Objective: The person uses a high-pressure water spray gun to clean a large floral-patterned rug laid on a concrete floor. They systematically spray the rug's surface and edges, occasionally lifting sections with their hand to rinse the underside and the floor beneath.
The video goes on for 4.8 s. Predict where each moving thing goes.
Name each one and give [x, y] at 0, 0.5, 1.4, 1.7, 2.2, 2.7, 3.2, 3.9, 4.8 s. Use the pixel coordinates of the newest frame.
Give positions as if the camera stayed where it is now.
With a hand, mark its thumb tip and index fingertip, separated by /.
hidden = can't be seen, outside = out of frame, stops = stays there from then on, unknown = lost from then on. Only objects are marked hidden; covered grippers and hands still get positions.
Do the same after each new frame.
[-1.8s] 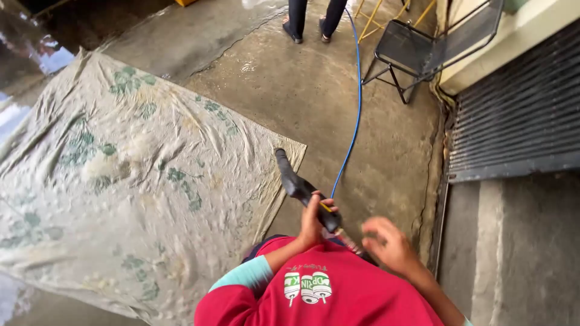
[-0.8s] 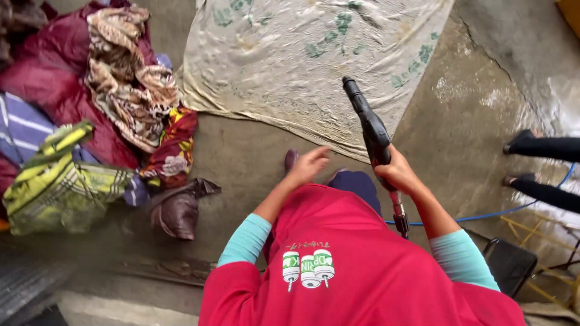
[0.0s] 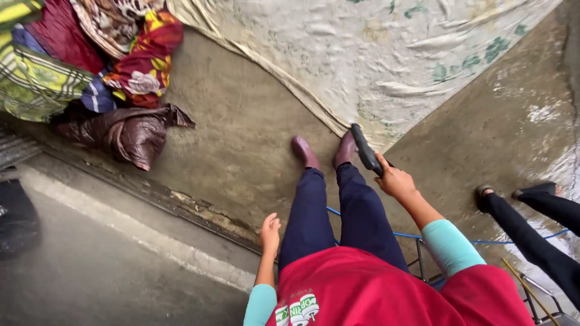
black pressure washer spray gun: [366, 152] [342, 154] [382, 182] [397, 192] [407, 188] [391, 186] [384, 186] [392, 190] [373, 177]
left hand: [276, 220]/[274, 213] [299, 216]/[298, 208] [305, 219]/[304, 213] [315, 222]/[313, 216] stops
right hand: [376, 180]/[377, 154] [356, 177]/[353, 156] [394, 204]/[392, 185] [409, 215]/[408, 196] [415, 213]/[415, 193] [405, 211]/[401, 189] [400, 209]/[394, 189] [407, 212]/[402, 193] [390, 199]/[384, 180]

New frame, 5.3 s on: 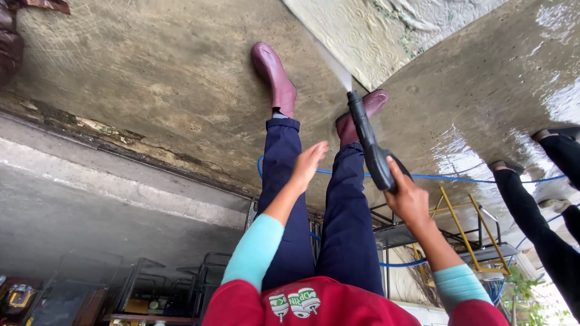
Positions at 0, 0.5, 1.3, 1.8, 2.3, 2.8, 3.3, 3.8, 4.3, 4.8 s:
black pressure washer spray gun: [372, 149] [360, 164] [359, 163] [373, 126] [382, 123] [401, 121] [441, 131] [426, 96] [450, 84] [406, 101]
cream rug with green floral pattern: [385, 32] [385, 32] [385, 32] [385, 32] [385, 32] [385, 32] [385, 32] [396, 20] outside outside
left hand: [322, 146]/[326, 141] [336, 118]/[346, 116] [334, 119]/[345, 116] [317, 124]/[322, 117] [300, 121]/[305, 115] [318, 117]/[317, 110] [369, 95]/[362, 93] [368, 69]/[363, 70] [403, 54]/[400, 38] [401, 48]/[403, 41]
right hand: [385, 188]/[389, 158] [376, 198]/[374, 170] [376, 197]/[374, 169] [390, 166]/[389, 134] [398, 166]/[399, 132] [419, 161]/[419, 129] [453, 177]/[464, 141] [454, 129]/[449, 107] [464, 126]/[474, 93] [435, 132]/[425, 106]

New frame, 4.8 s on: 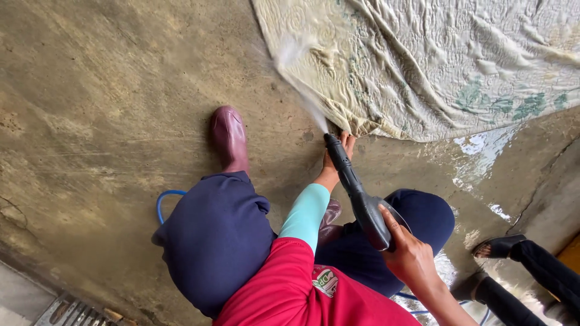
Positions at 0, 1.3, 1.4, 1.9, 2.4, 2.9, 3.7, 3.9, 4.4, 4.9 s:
black pressure washer spray gun: [360, 197] [397, 189] [399, 191] [390, 197] [383, 192] [399, 204] [401, 224] [402, 225] [411, 222] [391, 196]
cream rug with green floral pattern: [421, 62] [435, 55] [433, 61] [434, 54] [434, 53] [432, 64] [428, 78] [431, 79] [432, 78] [438, 65]
left hand: [347, 146]/[350, 140] [350, 141]/[353, 125] [352, 144]/[351, 126] [349, 147]/[352, 131] [351, 152]/[353, 145] [349, 168]/[356, 153] [347, 170]/[354, 155] [347, 169]/[355, 154] [350, 153]/[354, 153] [341, 159]/[346, 156]
right hand: [388, 248]/[384, 208] [410, 243]/[422, 208] [409, 247]/[423, 210] [405, 250]/[413, 210] [405, 248]/[409, 205] [418, 259]/[423, 217] [421, 282]/[423, 239] [421, 283]/[424, 239] [428, 285]/[436, 240] [418, 253]/[418, 210]

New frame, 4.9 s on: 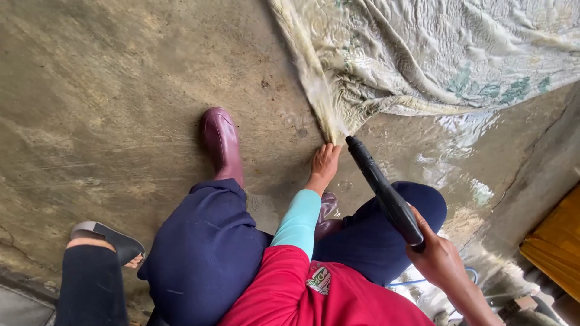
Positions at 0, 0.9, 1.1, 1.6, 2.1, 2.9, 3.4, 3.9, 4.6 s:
black pressure washer spray gun: [386, 193] [371, 144] [376, 130] [377, 113] [350, 91] [338, 109] outside outside outside
cream rug with green floral pattern: [426, 54] [423, 31] [425, 26] [420, 26] [400, 35] [388, 36] stops
left hand: [333, 153]/[337, 150] [328, 162]/[326, 158] [325, 163]/[324, 159] [340, 129]/[330, 124] [293, 101]/[290, 102] [271, 131]/[269, 123] [113, 212]/[118, 204] [185, 292]/[191, 280] outside/[10, 183]
right hand: [414, 247]/[412, 205] [386, 198]/[398, 156] [389, 188]/[406, 148] [391, 174]/[409, 130] [368, 155]/[383, 99] [377, 193]/[377, 125] [386, 105]/[388, 4] [391, 39]/outside outside

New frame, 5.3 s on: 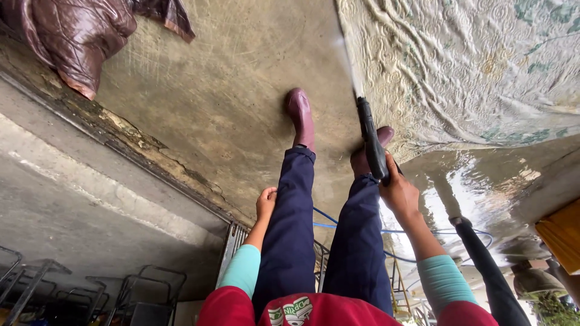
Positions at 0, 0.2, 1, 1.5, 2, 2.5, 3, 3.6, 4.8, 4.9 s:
black pressure washer spray gun: [372, 141] [370, 135] [379, 89] [394, 58] outside outside [365, 12] outside [362, 27] [371, 36]
left hand: [276, 190]/[276, 185] [274, 188]/[275, 183] [275, 170]/[276, 166] [268, 136]/[269, 130] [229, 98]/[231, 94] [239, 61]/[242, 60] [262, 38]/[267, 35] outside outside outside
right hand: [382, 179]/[387, 151] [379, 173]/[385, 145] [391, 137]/[395, 99] [406, 116]/[412, 71] [401, 10]/outside [385, 38]/outside [376, 77]/[388, 23] [394, 45]/outside [372, 85]/[387, 43] [378, 92]/[398, 50]

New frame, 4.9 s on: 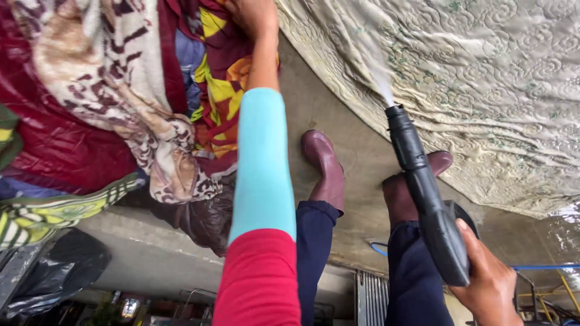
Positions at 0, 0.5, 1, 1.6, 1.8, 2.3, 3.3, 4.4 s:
black pressure washer spray gun: [428, 197] [439, 210] [428, 208] [452, 209] [437, 201] [426, 153] [422, 112] [422, 117]
cream rug with green floral pattern: [458, 95] [470, 95] [479, 93] [483, 102] [482, 100] [484, 101] [495, 100] [496, 104]
red, orange and yellow floral blanket: [227, 86] [242, 92] stops
left hand: [261, 9]/[264, 12] [308, 67]/[327, 34] [329, 77]/[328, 48] [337, 45]/[353, 17] [340, 46]/[352, 19] [339, 55]/[352, 27] stops
right hand: [454, 268]/[464, 224] [467, 283]/[477, 235] [464, 276]/[464, 232] [474, 280]/[487, 236] [466, 272]/[469, 224] [445, 221]/[461, 178] [438, 181]/[457, 134] [437, 192]/[459, 141]

